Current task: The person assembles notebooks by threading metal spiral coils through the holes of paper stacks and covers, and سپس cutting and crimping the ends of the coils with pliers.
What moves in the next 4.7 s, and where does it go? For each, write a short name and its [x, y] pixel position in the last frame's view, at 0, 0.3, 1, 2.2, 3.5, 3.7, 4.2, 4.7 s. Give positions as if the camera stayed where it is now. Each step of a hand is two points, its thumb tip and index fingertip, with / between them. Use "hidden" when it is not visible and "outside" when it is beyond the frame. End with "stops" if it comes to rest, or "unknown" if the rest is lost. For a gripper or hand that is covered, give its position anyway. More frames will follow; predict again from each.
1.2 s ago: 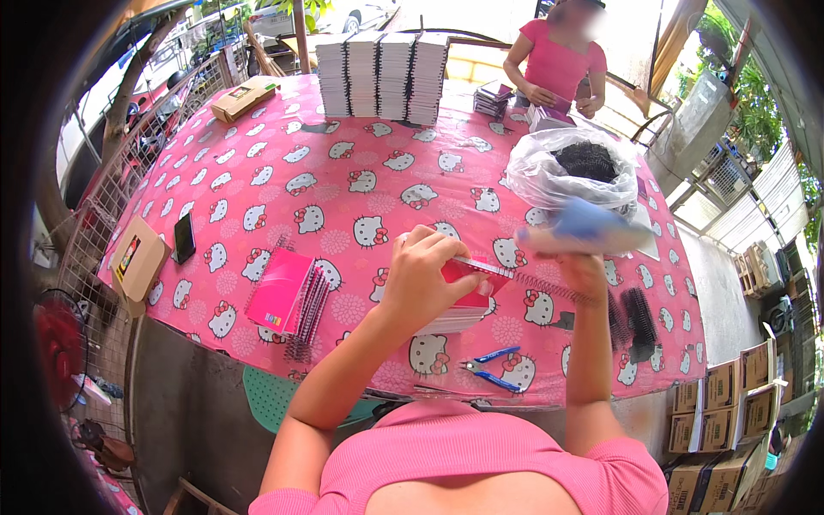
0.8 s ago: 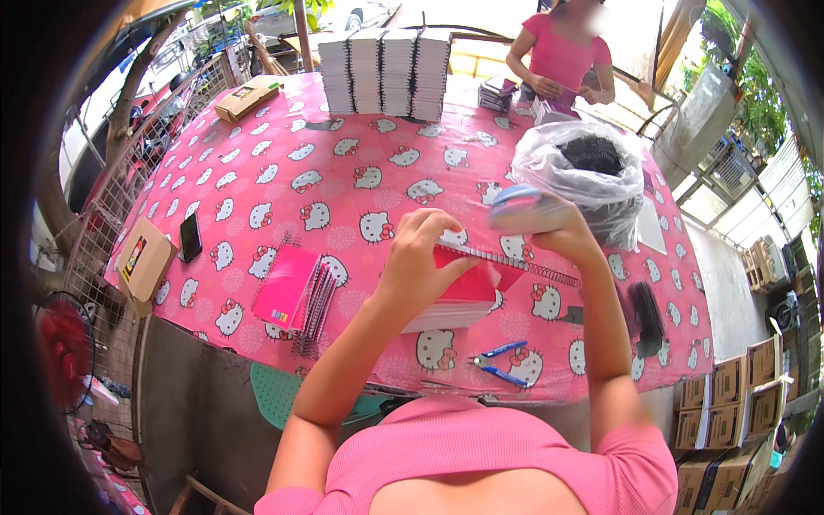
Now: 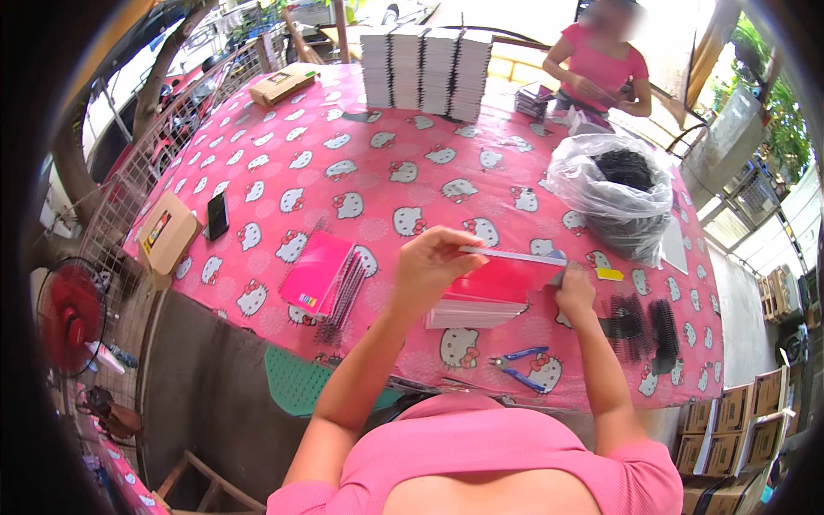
pink notebook: [507, 274] [478, 263] [482, 267] [318, 273] [320, 270] [313, 271] stops
pink notebook: [474, 295] [474, 295] [474, 295] [474, 295] [474, 295] [474, 295] [505, 253] [544, 247]
blue-handled pliers: [519, 366] [510, 365] [518, 328] [535, 359] stops
black spiral coil: [515, 255] [506, 271] [505, 272] [340, 289] [342, 277] [333, 280] stops
left hand: [478, 257]/[473, 238] [490, 303]/[490, 295] [482, 305]/[483, 297] [261, 288]/[284, 272] [263, 268]/[290, 262] [234, 288]/[249, 276] [447, 253]/[420, 205] [511, 260]/[508, 254]
right hand: [560, 288]/[567, 265] [514, 375]/[519, 346] [502, 348]/[513, 320] [338, 241]/[344, 230] [338, 329]/[343, 323] [421, 321]/[428, 301] [522, 271]/[538, 260] [603, 301]/[616, 300]

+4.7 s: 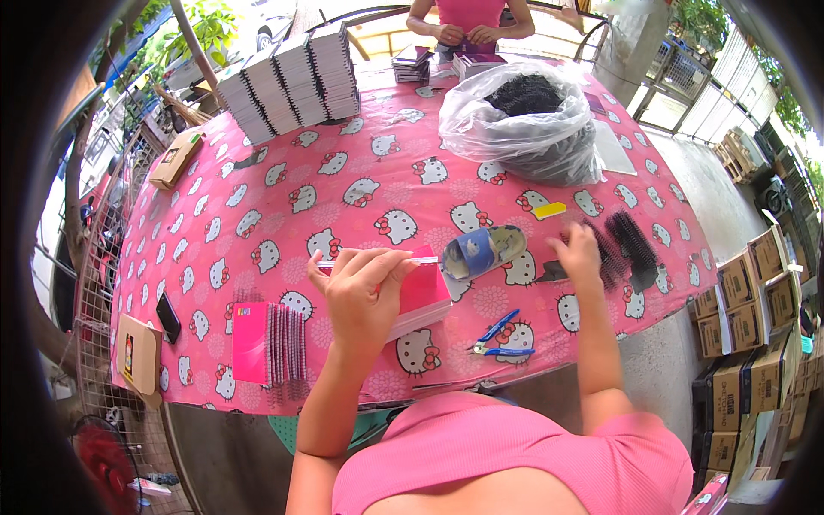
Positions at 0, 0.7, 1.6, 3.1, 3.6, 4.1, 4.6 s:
pink notebook: [386, 276] [394, 280] [410, 269] [416, 276] [411, 286] [369, 243] [384, 276]
blue slipper: [483, 251] [483, 251] hidden [501, 171] [438, 217] [499, 239] [469, 252]
blue-handled pliers: [497, 341] [497, 341] [497, 341] [497, 341] [497, 341] [497, 341] [460, 323]
black spiral coil: hidden [481, 249] [447, 260] [437, 259] [416, 276] [379, 238] [406, 268]
left hand: [410, 261]/[405, 257] [421, 273]/[406, 261] [427, 270]/[415, 252] [394, 265]/[370, 248] [366, 290]/[348, 263] [376, 287]/[366, 281] [409, 314]/[395, 310]
right hand: [553, 241]/[567, 234] [465, 262]/[460, 237] [439, 265]/[444, 249] [463, 225]/[457, 206] [436, 238]/[424, 222] [508, 265]/[514, 231] [461, 342]/[460, 300]

